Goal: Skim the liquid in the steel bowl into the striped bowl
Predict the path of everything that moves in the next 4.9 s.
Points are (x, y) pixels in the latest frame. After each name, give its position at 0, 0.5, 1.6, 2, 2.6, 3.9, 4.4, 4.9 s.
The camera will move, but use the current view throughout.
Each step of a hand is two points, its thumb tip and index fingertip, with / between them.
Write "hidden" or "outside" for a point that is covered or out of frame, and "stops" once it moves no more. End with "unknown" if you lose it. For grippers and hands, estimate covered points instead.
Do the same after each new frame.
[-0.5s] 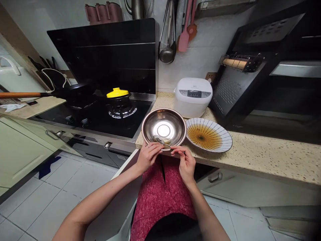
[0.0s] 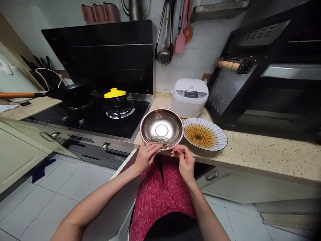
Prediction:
metal spoon: (167, 145) (168, 145) (187, 133) (210, 135) (207, 139) (183, 146) (172, 145) (169, 144)
right hand: (178, 148)/(173, 151) (181, 148)/(176, 151) (206, 139)/(199, 141) (228, 144)/(220, 145) (206, 151)/(199, 149) (195, 155)/(189, 156) (182, 148)/(178, 151) (180, 145)/(176, 147)

